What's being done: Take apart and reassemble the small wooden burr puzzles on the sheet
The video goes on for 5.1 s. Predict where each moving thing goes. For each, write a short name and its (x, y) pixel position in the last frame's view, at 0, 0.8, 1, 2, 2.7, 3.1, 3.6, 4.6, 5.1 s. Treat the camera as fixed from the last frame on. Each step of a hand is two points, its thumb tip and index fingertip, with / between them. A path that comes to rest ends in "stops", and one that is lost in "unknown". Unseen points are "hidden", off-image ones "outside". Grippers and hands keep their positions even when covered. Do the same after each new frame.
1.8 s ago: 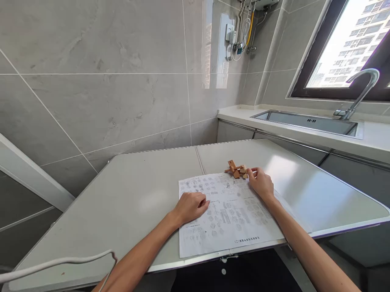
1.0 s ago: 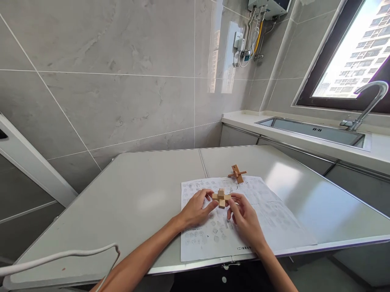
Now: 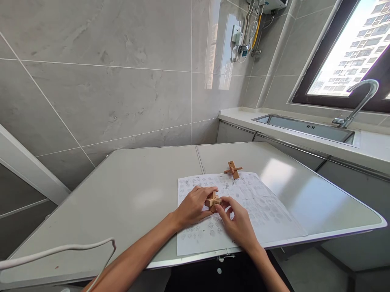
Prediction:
light wooden burr puzzle: (213, 201) (214, 202) (215, 204) (216, 197) (214, 195) (215, 200) (220, 201) (224, 211) (221, 209)
light notched wooden piece: hidden hidden hidden hidden hidden hidden hidden (214, 188) (201, 185)
left hand: (218, 209)/(219, 191) (219, 214)/(221, 194) (218, 212)/(223, 197) (220, 209)/(220, 189) (220, 209)/(215, 186) (221, 210)/(218, 191) (221, 216)/(220, 190) (207, 184)/(209, 185) (197, 180)/(197, 179)
right hand: (217, 206)/(217, 202) (220, 206)/(225, 214) (222, 205)/(225, 215) (224, 204)/(220, 206) (224, 203)/(219, 195) (215, 210)/(217, 194) (218, 208)/(220, 197) (221, 203)/(224, 197) (222, 201)/(225, 198)

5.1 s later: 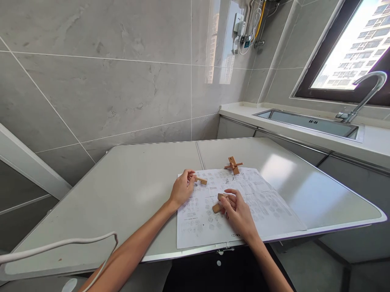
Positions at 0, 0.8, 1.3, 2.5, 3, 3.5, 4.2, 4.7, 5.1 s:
light wooden burr puzzle: (221, 204) (221, 203) (220, 203) (230, 192) (224, 190) (220, 195) (207, 199) (200, 183) (192, 179)
light notched wooden piece: (200, 180) (191, 177) (186, 177) stops
light notched wooden piece: hidden hidden hidden (220, 205) (203, 187) (211, 198) (202, 198) (194, 193) (188, 189)
left hand: (196, 175)/(196, 175) (186, 178)/(187, 181) (215, 204)/(212, 198) (214, 209)/(211, 209) (202, 193)/(198, 194) (211, 207)/(202, 204) (209, 204)/(212, 192) (196, 188)/(202, 182) (190, 184)/(192, 170)
right hand: (222, 196)/(224, 193) (221, 196)/(223, 193) (222, 195)/(224, 193) (229, 194)/(229, 201) (225, 196)/(221, 199) (220, 197)/(221, 202) (215, 201)/(211, 201) stops

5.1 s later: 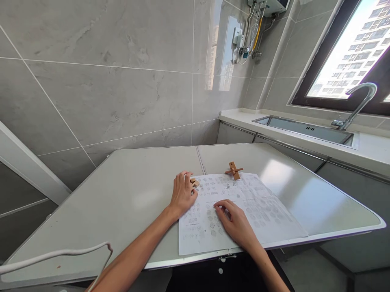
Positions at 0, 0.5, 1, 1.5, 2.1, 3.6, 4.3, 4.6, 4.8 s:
dark wooden cross puzzle: (234, 170) (234, 170) (234, 170) (230, 169) (225, 169) (209, 188) stops
light notched wooden piece: (190, 193) (183, 188) stops
left hand: (192, 189)/(194, 175) (201, 194)/(207, 183) (205, 204)/(206, 209) (205, 207)/(207, 212) (204, 206)/(207, 212) (216, 201)/(205, 178) (215, 203)/(206, 181) stops
right hand: (218, 208)/(214, 209) (217, 207)/(214, 208) (232, 184)/(230, 179) (226, 172)/(228, 167) (228, 165)/(225, 168) (216, 187)/(215, 187) stops

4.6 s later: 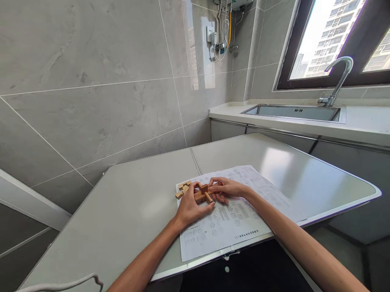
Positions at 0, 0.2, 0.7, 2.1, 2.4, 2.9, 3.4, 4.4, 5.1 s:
dark wooden cross puzzle: (203, 193) (203, 193) (205, 192) (203, 192) (203, 191) (205, 187) (205, 186) (205, 190) (206, 200)
left hand: (213, 204)/(202, 185) (213, 205)/(203, 184) (215, 205)/(203, 183) (212, 203)/(201, 182) (212, 202)/(201, 182) (205, 190)/(204, 188) (204, 190)/(207, 180) (201, 188)/(204, 179) (201, 187)/(203, 180)
right hand: (210, 190)/(210, 190) (211, 189)/(210, 189) (211, 188)/(211, 188) (211, 191)/(212, 189) (211, 189)/(213, 187) (210, 188)/(212, 189) (210, 186)/(214, 196) (212, 190)/(221, 191) (212, 200)/(220, 198)

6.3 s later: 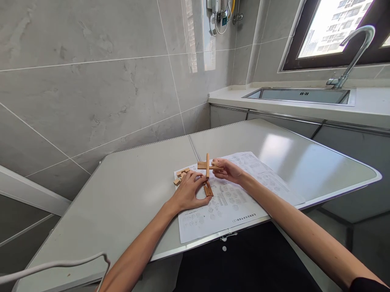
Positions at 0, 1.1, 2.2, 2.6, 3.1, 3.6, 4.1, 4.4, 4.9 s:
dark wooden cross puzzle: (208, 167) (207, 168) (204, 178) (205, 179) (217, 156) (214, 154) (212, 156) (211, 157) (208, 161)
dark slotted wooden slat: (208, 190) hidden hidden hidden hidden hidden (189, 174) stops
dark slotted wooden slat: hidden hidden hidden hidden (194, 173) (202, 180) (208, 191) (206, 191) (201, 175)
left hand: (210, 199)/(212, 181) (196, 186)/(203, 177) (213, 197)/(200, 164) (211, 195)/(200, 165) (203, 182)/(191, 161) (210, 195)/(203, 169) (213, 202)/(213, 183) (210, 198)/(214, 184) (197, 185)/(206, 181)
right hand: (215, 165)/(223, 168) (214, 166)/(222, 169) (211, 174)/(220, 176) (210, 175)/(220, 177) (223, 154)/(232, 159) (220, 153)/(229, 159) (218, 154)/(227, 160) (217, 155)/(226, 161) (214, 158)/(223, 164)

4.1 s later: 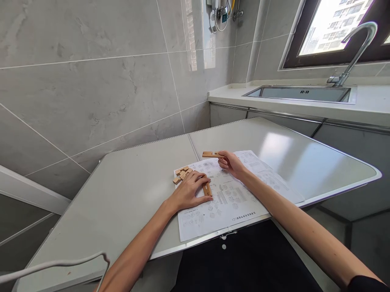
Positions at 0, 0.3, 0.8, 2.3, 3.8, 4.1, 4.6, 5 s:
dark wooden cross puzzle: (211, 155) (211, 156) (208, 160) (204, 185) (201, 182) stops
dark slotted wooden slat: (207, 190) (205, 190) (200, 173) (198, 175) stops
left hand: (213, 201)/(213, 182) (210, 197)/(213, 183) (197, 184)/(205, 180) (206, 189)/(199, 186) (200, 187)/(197, 183) (200, 187)/(197, 183) (197, 180)/(193, 184) (168, 166)/(166, 172)
right hand: (218, 153)/(227, 159) (217, 153)/(226, 159) (213, 156)/(222, 163) (205, 176)/(208, 178) (207, 174)/(206, 172) (207, 172)/(206, 170) stops

